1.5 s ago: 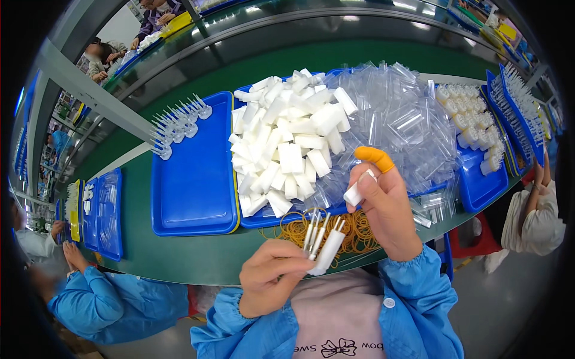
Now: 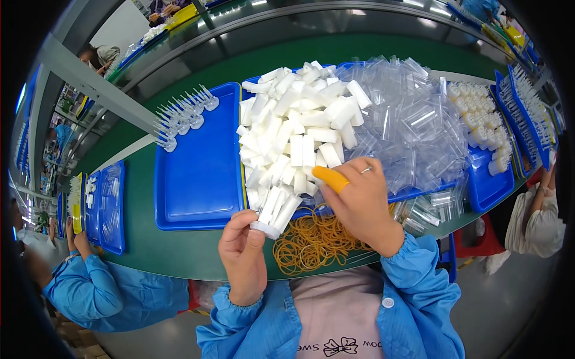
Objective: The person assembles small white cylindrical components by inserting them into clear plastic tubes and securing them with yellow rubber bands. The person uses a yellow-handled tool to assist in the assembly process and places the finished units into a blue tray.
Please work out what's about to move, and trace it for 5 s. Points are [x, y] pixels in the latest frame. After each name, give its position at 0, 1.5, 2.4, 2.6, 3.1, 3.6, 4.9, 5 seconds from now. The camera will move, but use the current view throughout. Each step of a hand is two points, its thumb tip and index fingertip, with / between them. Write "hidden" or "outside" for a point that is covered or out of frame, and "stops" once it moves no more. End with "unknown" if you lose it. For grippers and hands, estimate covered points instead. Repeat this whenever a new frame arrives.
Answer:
pronged plastic holder with white foam pieces: [275, 214] [287, 219] [314, 224] [314, 225] [315, 234] [296, 224] [308, 240] [295, 228]
white foam piece: hidden hidden [328, 176] [327, 194] [312, 233] hidden hidden hidden
left hand: [258, 230]/[253, 216] [275, 235]/[272, 222] [300, 255]/[316, 243] [304, 257]/[321, 241] [296, 247]/[292, 234] [284, 247]/[285, 240] [299, 251]/[297, 211] [281, 238]/[288, 206]
right hand: [327, 189]/[323, 175] [304, 161]/[309, 143] [336, 160]/[327, 152] [329, 178]/[323, 171] [321, 214]/[318, 203] [307, 164]/[310, 150] [387, 237]/[390, 227] [416, 231]/[420, 222]

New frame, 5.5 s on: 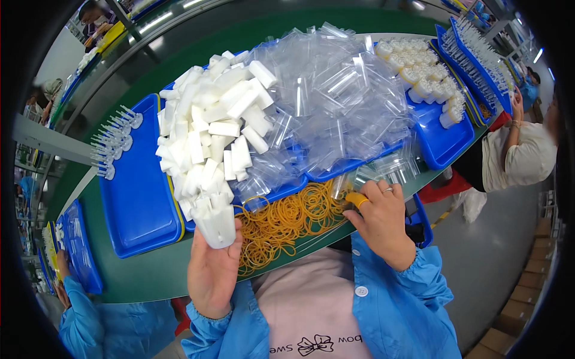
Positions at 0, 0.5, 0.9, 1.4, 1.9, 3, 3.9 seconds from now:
pronged plastic holder with white foam pieces: [215, 222] [235, 236] [287, 239] [289, 240] [276, 242] [288, 232] [297, 242]
clear plastic sleeve: hidden [371, 217] [341, 219] [335, 234] [324, 238] [314, 229] [305, 250]
left hand: [195, 231]/[206, 206] [232, 254]/[220, 212] [293, 265]/[272, 226] [299, 265]/[278, 234] [289, 265]/[270, 237] [276, 259]/[262, 222] [286, 270]/[272, 240]
right hand: [350, 215]/[356, 204] [376, 229]/[374, 193] [359, 226]/[358, 196] [342, 229]/[353, 201] [331, 233]/[344, 206] [333, 216]/[341, 197] [324, 248]/[330, 227]

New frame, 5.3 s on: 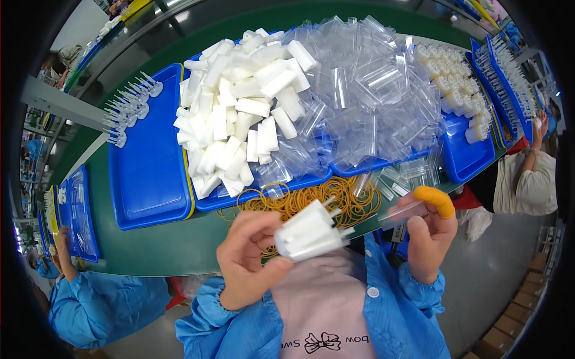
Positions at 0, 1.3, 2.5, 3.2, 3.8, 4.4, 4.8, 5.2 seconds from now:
pronged plastic holder with white foam pieces: [310, 232] [338, 240] [344, 241] [290, 214] [322, 230] [338, 241] [337, 241] [334, 225]
clear plastic sleeve: [401, 215] [379, 232] [351, 251] hidden hidden hidden hidden hidden
clear plastic sleeve: hidden hidden hidden hidden [403, 201] [380, 218] [369, 228] [362, 223]
left hand: [289, 262]/[272, 215] [325, 266]/[317, 229] [327, 269]/[321, 232] [268, 239]/[257, 188] [305, 257]/[292, 210] [321, 268]/[327, 231] [319, 265]/[325, 232] [317, 256]/[313, 221]
right hand: [409, 219]/[416, 187] [394, 235]/[402, 198] [363, 256]/[369, 230] [385, 195]/[394, 185] [407, 211]/[417, 180] [385, 227]/[396, 193] [380, 238]/[386, 207] [382, 222]/[389, 201]

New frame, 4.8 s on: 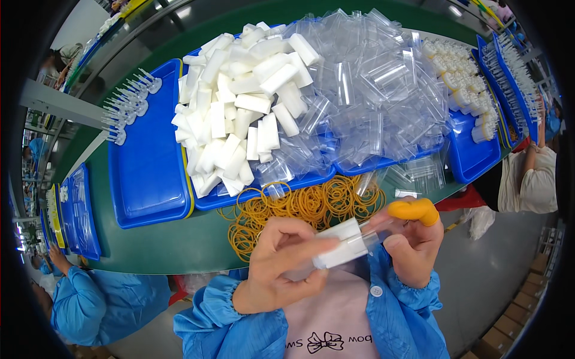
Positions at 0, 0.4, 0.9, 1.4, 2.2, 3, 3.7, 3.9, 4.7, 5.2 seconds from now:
pronged plastic holder with white foam pieces: [340, 244] [337, 227] [345, 243] [300, 208] [335, 226] [349, 238] [344, 236] [331, 209] [342, 230] [291, 205]
clear plastic sleeve: [374, 232] [366, 226] [351, 253] hidden hidden hidden hidden hidden hidden hidden
clear plastic sleeve: hidden hidden hidden hidden [415, 199] [399, 215] [387, 222] [375, 211] [349, 241] hidden
left hand: [320, 267]/[328, 235] [318, 259]/[315, 223] [328, 272]/[323, 232] [286, 239]/[266, 185] [320, 257]/[309, 213] [332, 269]/[333, 227] [323, 260]/[326, 219] [316, 242]/[307, 206] [322, 260]/[313, 219] [265, 231]/[257, 192]
right hand: [384, 242]/[392, 210] [387, 225]/[394, 203] [364, 258]/[375, 238] [390, 200]/[377, 186] [430, 195]/[437, 165] [414, 214]/[417, 185] [399, 227]/[408, 198] [397, 213]/[403, 189] [367, 244]/[374, 222] [378, 196]/[368, 185]

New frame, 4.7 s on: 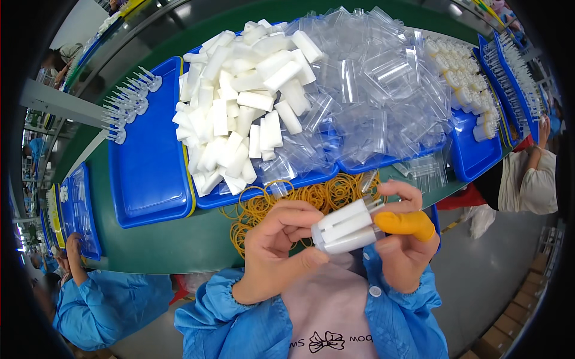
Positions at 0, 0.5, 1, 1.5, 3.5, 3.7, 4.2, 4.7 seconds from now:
pronged plastic holder with white foam pieces: [345, 228] [295, 203] [327, 221] [340, 230] [238, 240] [199, 239] [251, 242] [250, 254]
clear plastic sleeve: hidden hidden [406, 187] [387, 211] hidden hidden hidden hidden
yellow rubber band: hidden hidden hidden hidden hidden hidden [264, 214] [299, 248]
left hand: [325, 258]/[316, 217] [269, 229]/[260, 190] [311, 249]/[297, 211] [326, 261]/[312, 229] [226, 252]/[276, 210] [191, 244]/[207, 211] [287, 260]/[259, 195] [286, 274]/[276, 241]
right hand: [370, 243]/[377, 220] [380, 194]/[370, 183] [406, 193]/[417, 160] [394, 216]/[405, 178] [346, 260]/[366, 193] [305, 207]/[305, 190] [283, 212]/[287, 200] [293, 296]/[274, 289]

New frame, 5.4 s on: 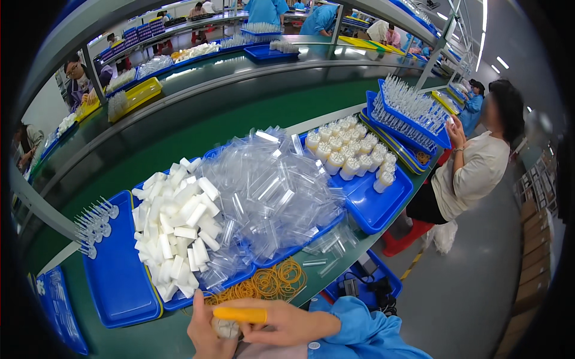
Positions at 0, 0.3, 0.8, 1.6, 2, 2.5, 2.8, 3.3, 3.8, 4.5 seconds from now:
pronged plastic holder with white foam pieces: [226, 327] [194, 315] [176, 310] [190, 313] [191, 313] [189, 309] [200, 314] [245, 323] stops
yellow rubber band: [204, 315] [185, 310] [173, 304] [192, 313] [194, 312] [191, 309] [201, 314] [241, 325] stops
metal tweezers: hidden hidden hidden [273, 270] [271, 277] [283, 275] [301, 256] [290, 286] [285, 284] [284, 275]
left hand: [239, 323]/[208, 296] [183, 322]/[186, 284] [152, 305]/[174, 283] [175, 317]/[188, 285] [178, 315]/[190, 285] [172, 311]/[187, 282] [175, 311]/[205, 286] [260, 336]/[254, 304] [264, 334]/[256, 304] [251, 331]/[263, 308]
right hand: [247, 334]/[220, 311] [253, 331]/[247, 316] [291, 310]/[290, 305] [282, 273]/[284, 267] [285, 279]/[284, 273] [299, 274]/[299, 268] [304, 267]/[306, 254] [274, 296]/[272, 292] [267, 292]/[263, 303] [268, 274]/[270, 293]

